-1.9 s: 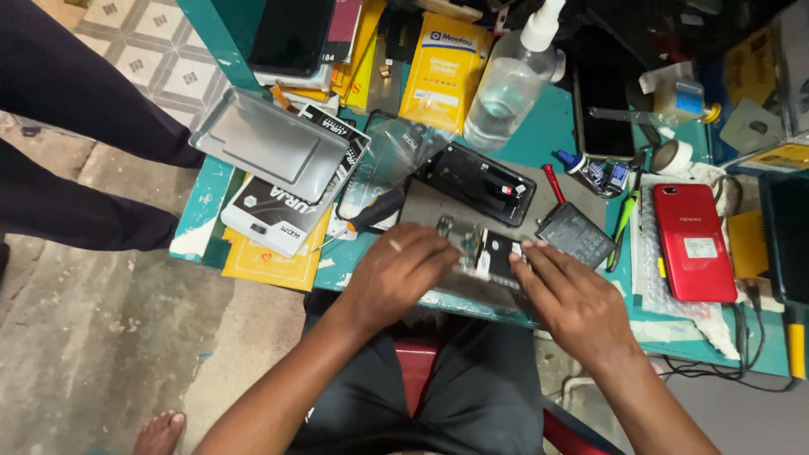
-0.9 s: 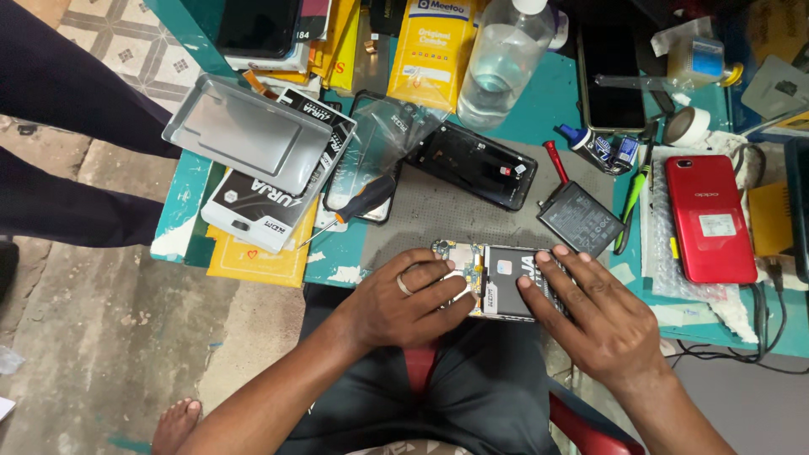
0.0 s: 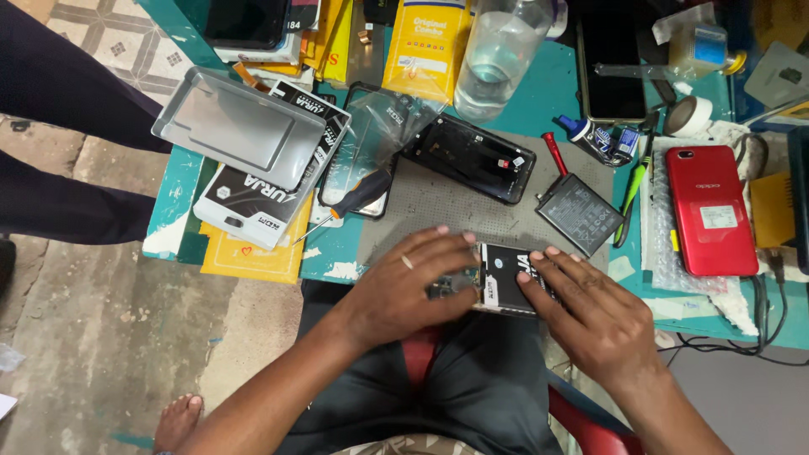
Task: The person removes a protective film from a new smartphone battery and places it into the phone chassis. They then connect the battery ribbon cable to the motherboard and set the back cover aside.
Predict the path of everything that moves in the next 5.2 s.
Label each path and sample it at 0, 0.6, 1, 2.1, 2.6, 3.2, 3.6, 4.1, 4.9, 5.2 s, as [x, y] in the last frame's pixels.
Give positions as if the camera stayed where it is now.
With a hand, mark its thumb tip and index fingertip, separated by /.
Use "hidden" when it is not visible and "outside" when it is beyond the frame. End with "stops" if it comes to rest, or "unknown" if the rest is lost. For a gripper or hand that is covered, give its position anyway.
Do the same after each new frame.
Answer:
opened smartphone chassis with battery: [501, 278] [504, 231] [494, 216] stops
left hand: [465, 303]/[480, 295] [479, 187]/[462, 175] [486, 177]/[467, 174] [494, 176]/[473, 177] [496, 176]/[479, 173] [495, 174]/[479, 170] [495, 170]/[483, 165] stops
right hand: [546, 295]/[526, 271] [506, 255]/[516, 226] [513, 211]/[510, 204] [514, 207]/[514, 201] [514, 205]/[516, 197] [515, 206]/[514, 197] [517, 199]/[515, 191] stops

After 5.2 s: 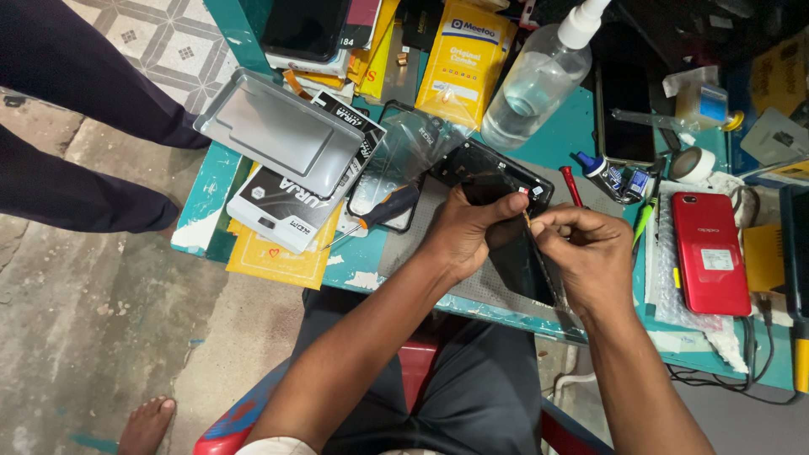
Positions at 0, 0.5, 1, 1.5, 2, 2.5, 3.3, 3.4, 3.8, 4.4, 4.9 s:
opened smartphone chassis with battery: [516, 245] [515, 245] [515, 246] [523, 226] [526, 272] [495, 259] [491, 244] [493, 248] [492, 245] [494, 236] [494, 236]
left hand: [521, 201]/[511, 196] [520, 203]/[513, 197] [520, 204]/[511, 191] [468, 174]/[520, 170] [433, 295]/[412, 235] [448, 298]/[457, 278] [511, 320]/[508, 270] [515, 328]/[511, 272] [514, 306]/[515, 271] [476, 304]/[465, 256] [473, 303]/[467, 250]
right hand: [535, 230]/[537, 223] [535, 231]/[535, 222] [543, 230]/[540, 217] [534, 258]/[542, 248] [563, 304]/[563, 282] [519, 301]/[518, 263] [536, 286]/[534, 274] [536, 289]/[533, 279] [557, 288]/[558, 281] [487, 271]/[479, 234] [480, 264]/[476, 238]

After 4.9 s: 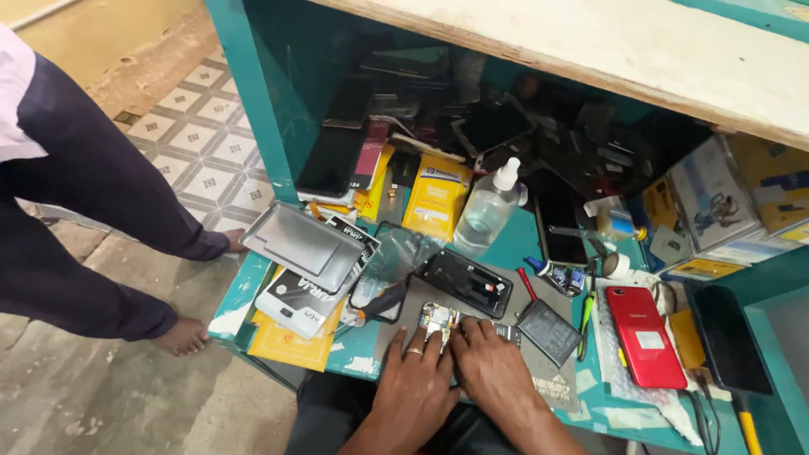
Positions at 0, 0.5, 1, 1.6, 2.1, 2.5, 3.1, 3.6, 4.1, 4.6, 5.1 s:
left hand: [458, 394]/[449, 343] [460, 390]/[451, 339] [459, 393]/[443, 333] [467, 393]/[443, 329] [470, 403]/[448, 321] [456, 389]/[427, 327] [454, 405]/[426, 339] [457, 411]/[425, 340] [458, 409]/[426, 340] [458, 405]/[429, 340] [367, 265]/[371, 152]
right hand: [462, 356]/[456, 332] [461, 340]/[460, 325] [503, 347]/[487, 322] [504, 359]/[494, 337] [499, 354]/[492, 338] [469, 280]/[480, 265] [472, 271]/[478, 266] [492, 261]/[494, 253] [491, 264]/[493, 251] stops

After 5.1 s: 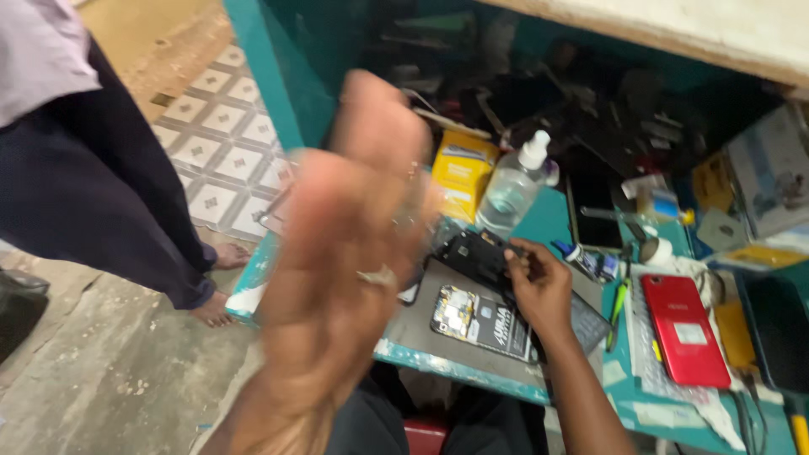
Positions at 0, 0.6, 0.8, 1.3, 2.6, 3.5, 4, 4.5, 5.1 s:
small black motherboard cover plate: [493, 255] [496, 247] [486, 258] [485, 254] [508, 246] [508, 246] [507, 243] [504, 242] [533, 239]
left hand: [364, 246]/[378, 126] [483, 265]/[464, 228] [479, 255]/[464, 231] [483, 254]/[479, 219] [470, 395]/[460, 327] [491, 384]/[467, 304] [468, 311]/[464, 304] [467, 307]/[464, 298] [440, 330]/[442, 299]
right hand: [508, 256]/[510, 244] [525, 249]/[520, 237] [505, 265]/[508, 245] [475, 293]/[488, 258] [494, 268]/[519, 246] [492, 268]/[516, 245] [492, 268]/[515, 245] [490, 267]/[515, 245] [524, 259]/[543, 243]

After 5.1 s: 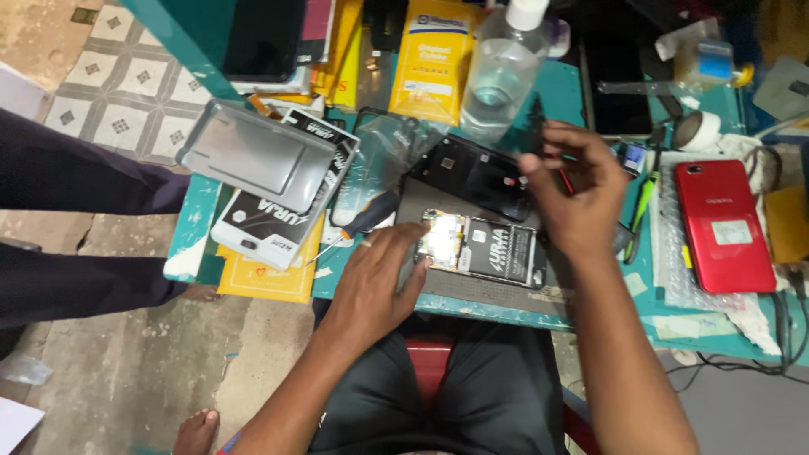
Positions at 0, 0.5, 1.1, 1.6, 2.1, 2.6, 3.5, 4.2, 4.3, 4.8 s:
small black motherboard cover plate: [535, 130] [444, 246] [446, 250] [477, 212] [461, 244] [458, 248] [453, 252] stops
left hand: [423, 262]/[421, 227] [418, 275]/[419, 223] [423, 269]/[442, 213] [433, 276]/[436, 185] [438, 286]/[438, 203] [441, 267]/[446, 194] [432, 273]/[440, 243] [434, 270]/[448, 231] [433, 270]/[450, 228] [436, 280]/[444, 250]
right hand: [523, 160]/[549, 134] [447, 281]/[464, 227] [451, 286]/[462, 229] [485, 250]/[508, 209] [474, 283]/[486, 233] [462, 286]/[475, 232] [462, 285]/[470, 231] stops

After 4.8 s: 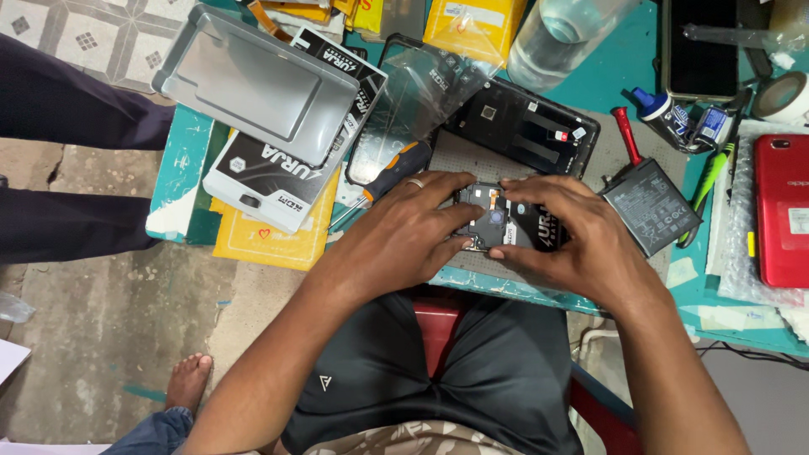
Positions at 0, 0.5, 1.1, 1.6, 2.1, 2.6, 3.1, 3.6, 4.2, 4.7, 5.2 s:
opened smartphone chassis with battery: [518, 221] [517, 226] [515, 223] [513, 220] [515, 225] [510, 226] [508, 223] [512, 226] [516, 226] [532, 232] [559, 234]
small black motherboard cover plate: [484, 215] [483, 217] [480, 215] [479, 214] [477, 217] [476, 220] [476, 218] [484, 222] [479, 216] [497, 210] [549, 223]
left hand: [463, 247]/[475, 212] [465, 248]/[474, 214] [466, 249]/[476, 215] [468, 250]/[476, 215] [467, 255]/[473, 216] [468, 255]/[465, 155] [471, 253]/[466, 205] [471, 228]/[462, 213] [490, 250]/[470, 207] [489, 260]/[476, 162] [537, 245]/[536, 226]
right hand: [495, 259]/[506, 195] [492, 259]/[505, 187] [494, 256]/[496, 195] [494, 254]/[500, 207] [492, 256]/[500, 203] [494, 263]/[479, 183] [493, 258]/[481, 185] [505, 251]/[491, 190] [500, 254]/[498, 181] [503, 258]/[517, 201] [539, 263]/[565, 208]

